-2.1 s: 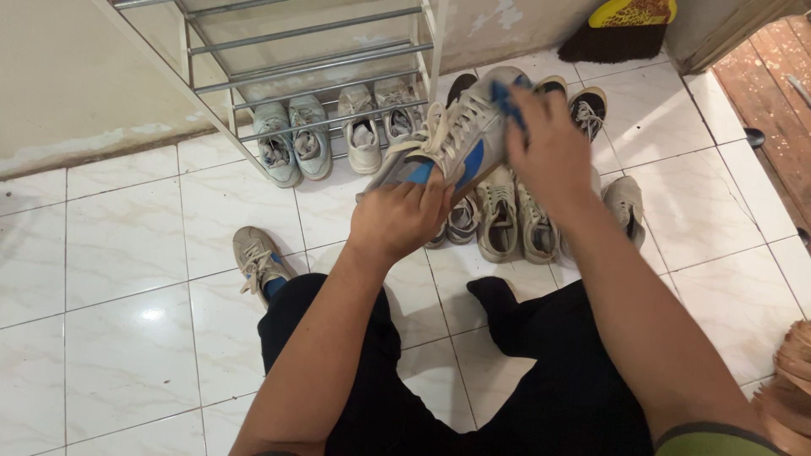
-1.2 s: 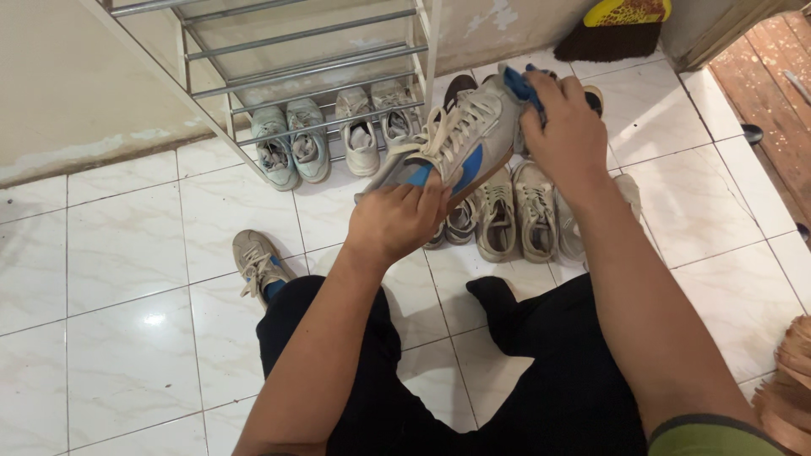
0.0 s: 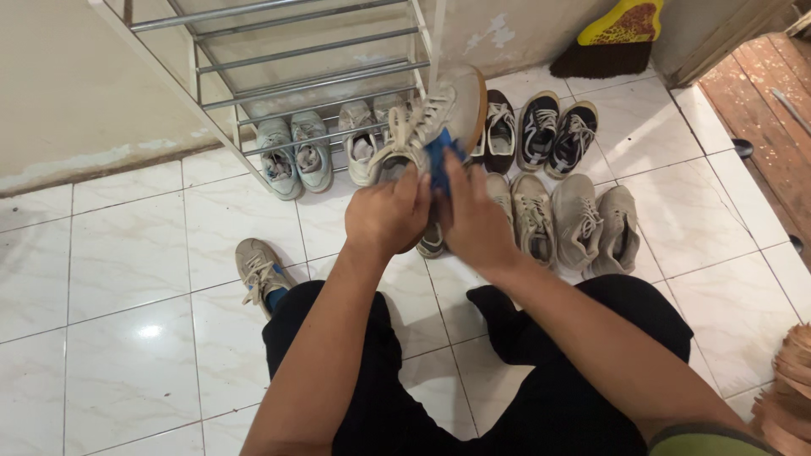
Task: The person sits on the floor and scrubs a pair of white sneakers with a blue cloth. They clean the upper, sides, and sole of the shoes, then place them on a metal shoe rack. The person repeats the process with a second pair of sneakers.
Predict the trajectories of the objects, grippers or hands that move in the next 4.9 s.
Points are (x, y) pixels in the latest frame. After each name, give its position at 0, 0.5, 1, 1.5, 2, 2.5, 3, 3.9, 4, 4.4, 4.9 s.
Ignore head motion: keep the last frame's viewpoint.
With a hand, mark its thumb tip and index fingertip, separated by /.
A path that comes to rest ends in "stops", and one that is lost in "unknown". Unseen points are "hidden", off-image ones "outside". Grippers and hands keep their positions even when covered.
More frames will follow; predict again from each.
white sneaker with blue stripe and gum sole: (428, 137) (450, 150) (432, 137) (449, 151) (443, 141) (455, 158) (442, 145) (445, 155) (446, 158) stops
blue and grey cloth: (442, 157) (508, 95) (438, 153) (506, 95) (449, 140) (517, 87) (447, 133) (462, 130) (477, 118) (482, 122) (490, 114)
left hand: (427, 179)/(414, 171) (445, 190)/(434, 181) (428, 182)/(415, 170) (448, 190)/(435, 183) (440, 187)/(429, 177) (455, 195)/(444, 186) (437, 186)/(427, 178) (443, 193)/(433, 183) stops
right hand: (441, 191)/(450, 148) (507, 126)/(506, 89) (436, 186)/(435, 145) (501, 113)/(506, 87) (453, 166)/(450, 136) (520, 105)/(525, 83) (458, 163)/(456, 129) (470, 155)/(467, 131) (488, 136)/(489, 117) (487, 147)/(490, 125) (501, 132)/(501, 113)

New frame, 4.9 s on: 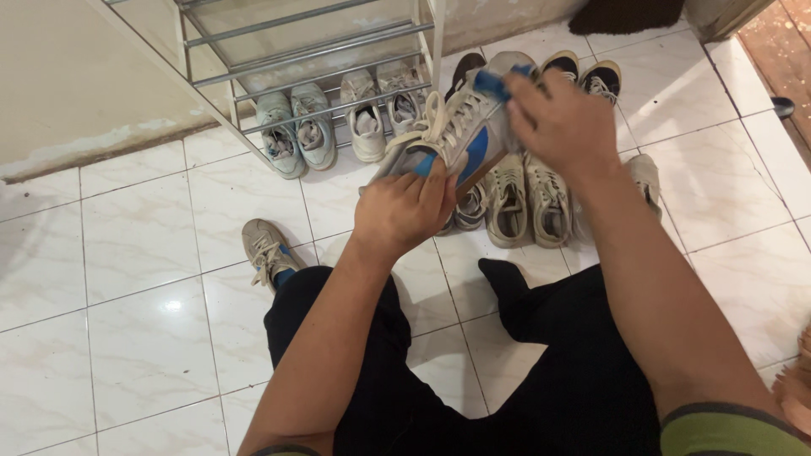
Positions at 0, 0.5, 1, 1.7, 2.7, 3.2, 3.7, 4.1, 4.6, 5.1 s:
white sneaker with blue stripe and gum sole: (454, 137) (451, 135) (460, 145) (415, 165) (435, 128) (428, 120) (453, 132) (401, 113) (390, 110) (442, 128)
blue and grey cloth: (499, 84) (461, 119) (538, 61) (460, 157) (490, 112) (434, 148) (494, 68) (415, 162) (445, 148) (479, 58)
left hand: (451, 175)/(440, 163) (445, 173)/(436, 162) (453, 178)/(442, 165) (439, 185)/(452, 166) (398, 100)/(428, 103) (386, 107)/(416, 115) (446, 122)/(440, 127) (356, 97)/(391, 110) (346, 90)/(373, 104) (421, 110)/(436, 120)
right hand: (512, 103)/(512, 82) (469, 146)/(467, 116) (549, 81)/(554, 56) (458, 208)/(451, 149) (451, 141)/(486, 103) (432, 164)/(418, 130) (494, 84)/(491, 38) (418, 191)/(401, 152) (447, 143)/(443, 111) (468, 87)/(488, 39)

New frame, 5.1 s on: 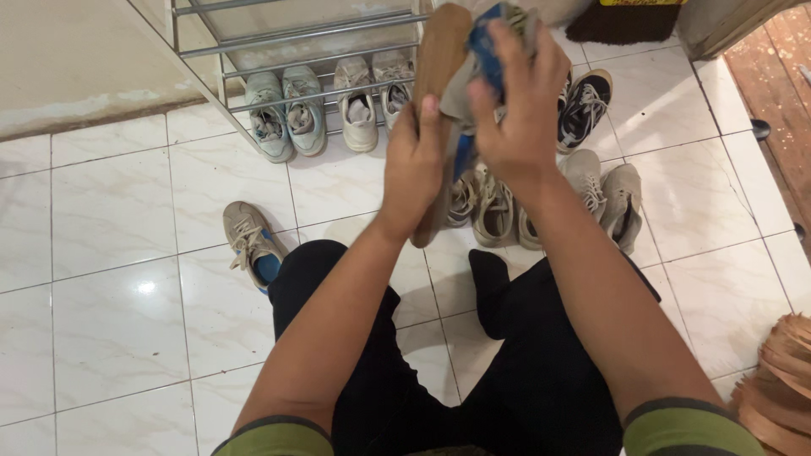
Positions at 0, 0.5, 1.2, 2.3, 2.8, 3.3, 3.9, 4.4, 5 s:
white sneaker with blue stripe and gum sole: (449, 120) (404, 104) (420, 107) (412, 116) (430, 113) (401, 103) (393, 100) (422, 108) (384, 100)
blue and grey cloth: (492, 53) (425, 133) (443, 140) (427, 140) (452, 100) (426, 136) (411, 180) (452, 85) (411, 173)
left hand: (431, 100)/(442, 113) (362, 81)/(396, 95) (389, 85)/(404, 92) (373, 81)/(401, 114) (392, 88)/(417, 108) (355, 70)/(391, 100) (340, 69)/(383, 76) (383, 83)/(414, 108) (333, 78)/(375, 88)
right hand: (478, 82)/(503, 35) (429, 148)/(411, 129) (444, 159)/(430, 134) (433, 157)/(416, 137) (438, 130)/(442, 90) (419, 150)/(410, 128) (412, 193)/(409, 155) (449, 104)/(463, 61) (416, 194)/(405, 158)

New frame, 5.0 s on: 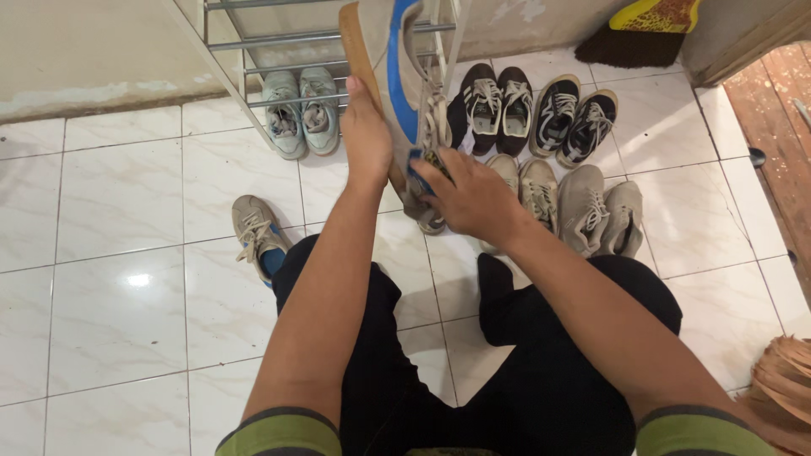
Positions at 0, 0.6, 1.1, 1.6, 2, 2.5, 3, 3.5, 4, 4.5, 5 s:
white sneaker with blue stripe and gum sole: (398, 104) (424, 118) (425, 114) (440, 117) (442, 125) (431, 119) (445, 133) (440, 131) (452, 140) (437, 139) (452, 144)
blue and grey cloth: (423, 175) (440, 138) (440, 129) (449, 124) (474, 92) (442, 127) (510, 74) (458, 114) (511, 83) (454, 119) (498, 90)
left hand: (351, 80)/(390, 92) (384, 84)/(419, 109) (387, 81)/(415, 116) (414, 86)/(428, 99) (426, 93)/(429, 98) (411, 92)/(409, 90) (437, 113)/(422, 92) (427, 110)/(414, 90) (441, 121)/(430, 102) (422, 116)/(414, 100) (440, 123)/(427, 104)
right hand: (427, 195)/(419, 159) (439, 160)/(437, 126) (442, 153)/(434, 117) (448, 153)/(445, 115) (476, 117)/(477, 81) (444, 153)/(432, 118) (505, 94)/(512, 50) (459, 145)/(454, 103) (509, 93)/(516, 55) (448, 145)/(448, 106) (494, 102)/(507, 73)

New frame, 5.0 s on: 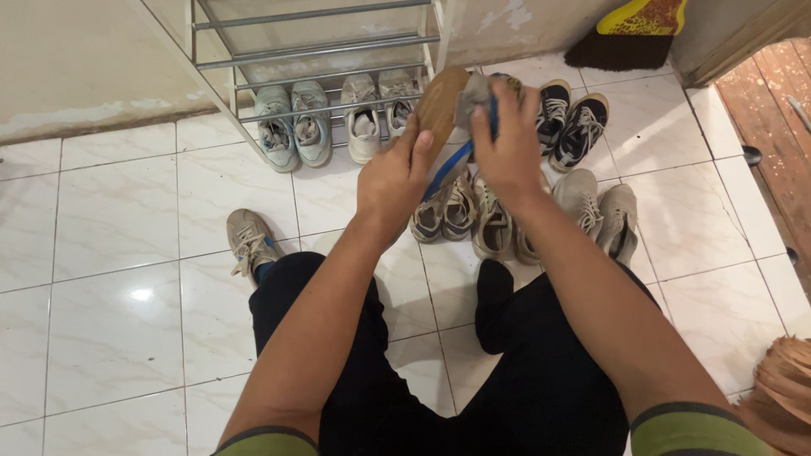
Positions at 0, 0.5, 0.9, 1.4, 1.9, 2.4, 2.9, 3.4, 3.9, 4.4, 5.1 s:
white sneaker with blue stripe and gum sole: (438, 155) (417, 155) (426, 157) (407, 149) (398, 143) (417, 151) (392, 137) (423, 140) (395, 127) (403, 124) (393, 119)
blue and grey cloth: (482, 101) (439, 127) (470, 101) (420, 141) (417, 142) (443, 109) (410, 159) (439, 118) (406, 153) (414, 152) (406, 128)
left hand: (424, 135)/(413, 116) (404, 124)/(396, 116) (413, 129)/(403, 120) (382, 116)/(392, 120) (368, 107)/(383, 117) (389, 114)/(400, 126) (357, 104)/(376, 107) (389, 110)/(401, 112) (357, 98)/(367, 87) (366, 98)/(371, 83) (353, 94)/(379, 100)
right hand: (478, 113)/(490, 84) (433, 151)/(431, 115) (462, 116)/(476, 85) (420, 164)/(413, 126) (419, 169)/(406, 134) (437, 140)/(435, 99) (409, 187)/(402, 154) (435, 140)/(443, 100) (408, 175)/(391, 153) (415, 185)/(402, 154) (412, 162)/(402, 123)

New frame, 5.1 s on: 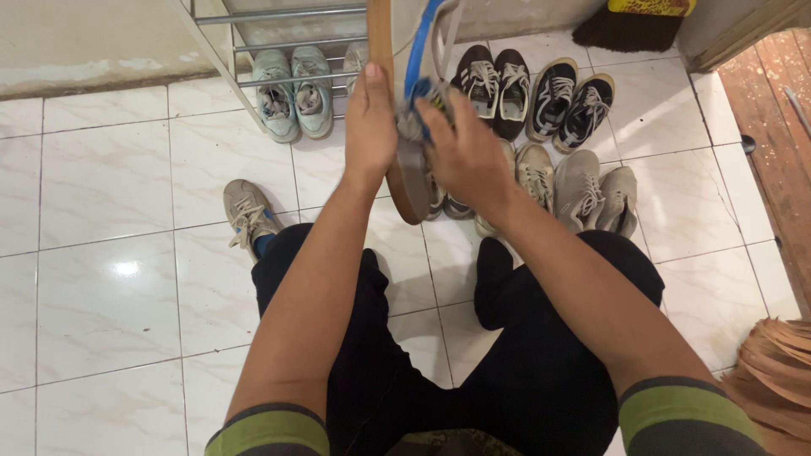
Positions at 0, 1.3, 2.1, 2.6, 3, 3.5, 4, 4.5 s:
white sneaker with blue stripe and gum sole: (408, 96) (362, 96) (371, 98) (397, 103) (419, 104) (402, 105) (411, 107) (431, 118)
blue and grey cloth: (424, 106) (402, 177) (390, 158) (405, 128) (426, 114) (411, 127) (416, 125) (474, 68)
left hand: (369, 67)/(393, 75) (299, 65)/(332, 55) (316, 63)/(350, 62) (347, 64)/(374, 74) (388, 71)/(392, 62) (366, 66)/(383, 69) (381, 72)/(387, 66) (408, 83)/(404, 70)
right hand: (427, 144)/(422, 102) (419, 200)/(395, 171) (405, 180)/(384, 141) (405, 163)/(398, 125) (434, 146)/(419, 110) (410, 153)/(400, 132) (423, 156)/(414, 117) (483, 97)/(472, 50)

